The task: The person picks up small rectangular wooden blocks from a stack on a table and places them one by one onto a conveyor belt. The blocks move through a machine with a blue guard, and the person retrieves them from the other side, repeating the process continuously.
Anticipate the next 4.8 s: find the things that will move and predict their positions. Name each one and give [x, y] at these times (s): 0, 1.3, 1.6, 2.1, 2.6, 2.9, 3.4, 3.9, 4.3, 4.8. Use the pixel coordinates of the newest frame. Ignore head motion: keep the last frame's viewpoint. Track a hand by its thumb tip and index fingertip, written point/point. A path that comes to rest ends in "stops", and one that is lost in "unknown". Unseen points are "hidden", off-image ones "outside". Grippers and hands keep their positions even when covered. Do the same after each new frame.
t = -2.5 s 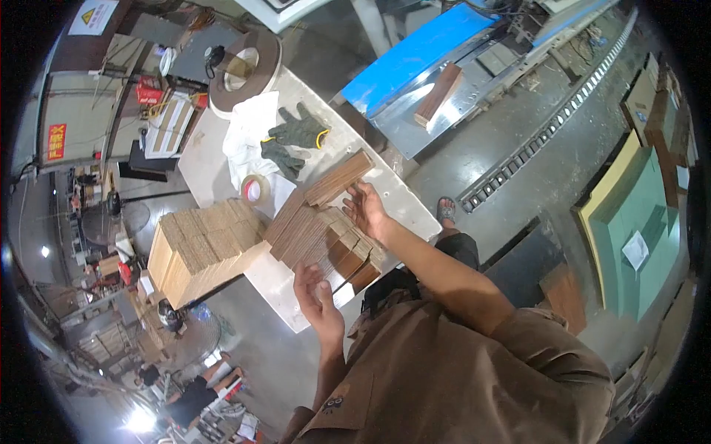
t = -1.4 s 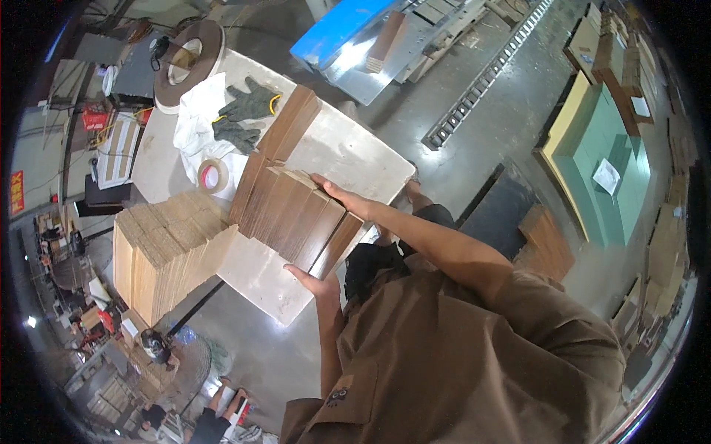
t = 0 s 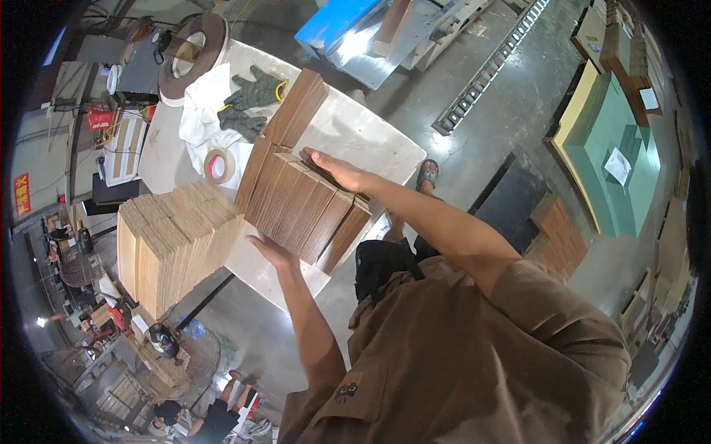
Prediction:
bunch of brown wooden blocks: [300, 208] [302, 209] [312, 214] [343, 206] [344, 198] [346, 196] [340, 195] [333, 182] [334, 180] [342, 168]
left hand: [247, 236]/[262, 214] [250, 180]/[254, 179] [261, 191]/[265, 184] [300, 171]/[300, 158] [302, 155]/[296, 151] [294, 163]/[284, 153] [314, 221]/[321, 207] [286, 222]/[301, 204] [260, 205]/[274, 180] [266, 184]/[281, 166]
right hand: [314, 151]/[304, 153] [316, 242]/[350, 220] [330, 249]/[361, 223] [355, 244]/[378, 226] [362, 228]/[384, 205] [361, 227]/[384, 206] [359, 226]/[385, 201] [357, 212]/[381, 193] [361, 211]/[382, 194] [366, 205]/[384, 192]

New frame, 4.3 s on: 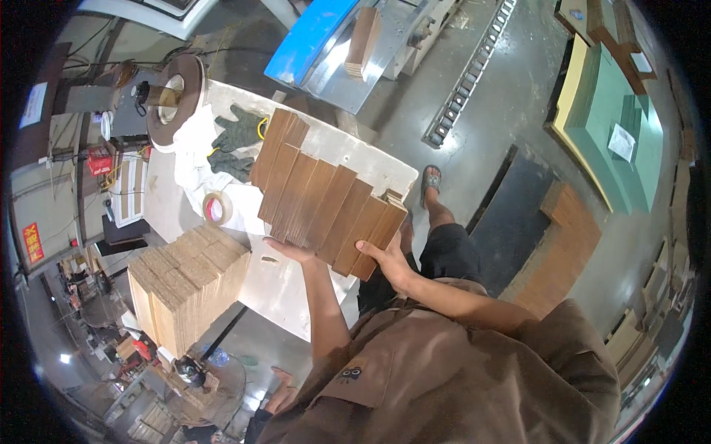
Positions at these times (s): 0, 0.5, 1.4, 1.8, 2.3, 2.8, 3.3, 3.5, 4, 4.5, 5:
bunch of brown wooden blocks: [328, 211] [335, 198] [337, 184] [331, 179] [326, 186] [324, 188] [325, 184] [327, 185] [319, 180] stops
brown wooden block: [361, 37] [361, 37] [361, 37] [361, 37] [361, 37] [361, 37] [361, 37] [361, 37] [361, 37] [361, 37] outside
left hand: [261, 241]/[272, 213] [264, 220]/[277, 198] [321, 241]/[325, 209] [316, 243]/[310, 214] [318, 253]/[333, 228] [317, 253]/[338, 230] [266, 220]/[277, 197] [268, 217]/[281, 195] [291, 242]/[275, 238] [373, 51]/[340, 47] [406, 10]/outside
right hand: [356, 242]/[379, 218] [362, 233]/[382, 213] [369, 212]/[382, 200] [379, 208]/[382, 194] [403, 137]/[389, 144] [377, 163]/[376, 166] [314, 111]/[316, 129] [317, 118]/[319, 143] [403, 117]/[399, 119] [460, 49]/[452, 46] outside

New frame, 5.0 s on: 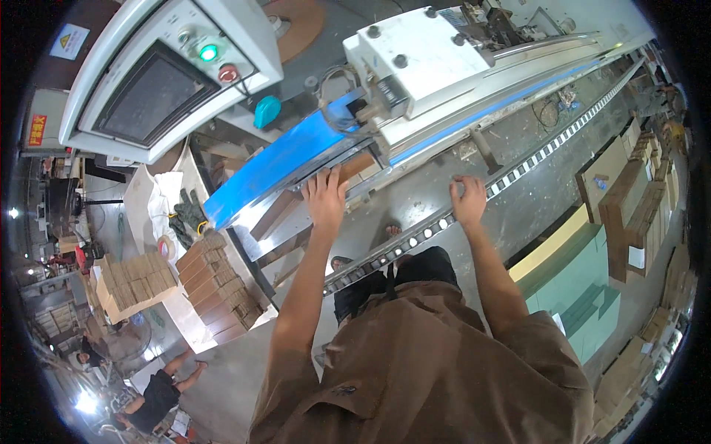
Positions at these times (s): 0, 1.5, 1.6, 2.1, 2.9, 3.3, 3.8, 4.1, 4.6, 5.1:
brown wooden block: [274, 214] [274, 214] [274, 214] [283, 203] [348, 160] [359, 156] hidden hidden hidden hidden
brown wooden block: hidden hidden hidden hidden [276, 215] [276, 215] [276, 215] [282, 209] [324, 183] [345, 161]
left hand: [345, 182]/[335, 165] [301, 221]/[300, 216] [290, 238]/[287, 233] [288, 217]/[273, 202] [338, 179]/[343, 161] [355, 175]/[360, 156] [330, 181]/[325, 171] [295, 213]/[280, 200] [338, 184]/[333, 170] [342, 178]/[345, 157]
right hand: [454, 184]/[457, 179] [497, 110]/[503, 103] [449, 26]/[457, 3] [401, 28]/[425, 5] [400, 33]/[418, 28] [401, 36]/[416, 31] [399, 60]/[417, 25] [404, 54]/[416, 20] [408, 42]/[420, 15] [396, 53]/[418, 22]

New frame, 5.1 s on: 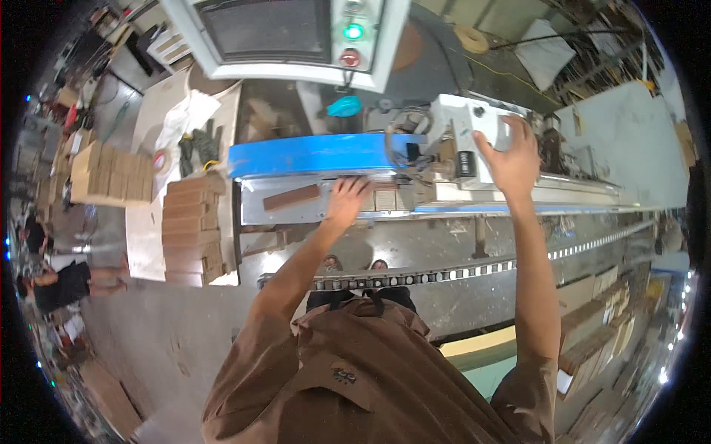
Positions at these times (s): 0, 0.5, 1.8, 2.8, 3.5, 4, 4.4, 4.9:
brown wooden block: [291, 198] [291, 198] [289, 197] [306, 202] [360, 184] [363, 185] [367, 188] [395, 180]
left hand: [360, 197]/[373, 182] [377, 199]/[385, 186] [301, 203]/[303, 189] [304, 217]/[298, 198] [350, 195]/[368, 181] [346, 196]/[365, 182] [358, 200]/[368, 186] [396, 191]/[397, 180]

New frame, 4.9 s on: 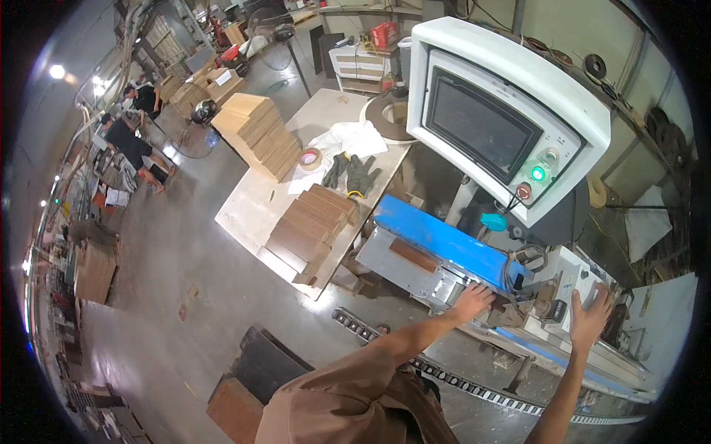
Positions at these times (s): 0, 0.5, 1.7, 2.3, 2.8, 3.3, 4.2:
brown wooden block: [413, 255] [412, 255] [459, 286] [467, 289] [490, 299] hidden hidden
left hand: [484, 304]/[490, 296] [407, 279]/[411, 264] [445, 286]/[456, 276] [444, 291]/[460, 285] [477, 306]/[489, 299] [447, 304]/[453, 298] [373, 331]/[372, 326]

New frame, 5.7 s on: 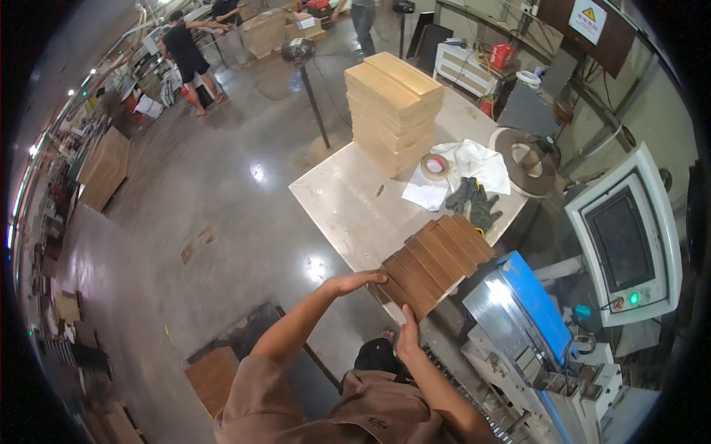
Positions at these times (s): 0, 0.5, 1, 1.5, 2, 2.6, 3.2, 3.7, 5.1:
small stack of brown wooden blocks: [398, 296] [389, 306] [437, 347] [499, 308] [509, 315] stops
brown wooden block: hidden hidden hidden hidden [515, 313] [531, 354] [519, 350] hidden hidden
brown wooden block: hidden hidden hidden hidden hidden hidden [528, 331] [528, 331] [527, 351]
left hand: [384, 277]/[387, 275] [373, 291]/[376, 290] [417, 346]/[413, 328] [497, 289]/[488, 283] [503, 318]/[520, 304] [525, 356]/[533, 347] [513, 352]/[521, 349] stops
right hand: [403, 308]/[399, 308] [398, 317]/[399, 312] [453, 361]/[459, 346] [517, 317]/[505, 311] [591, 377]/[614, 366] [612, 377]/[623, 375] [609, 380]/[617, 379] [607, 372]/[619, 370] [611, 378]/[619, 376]

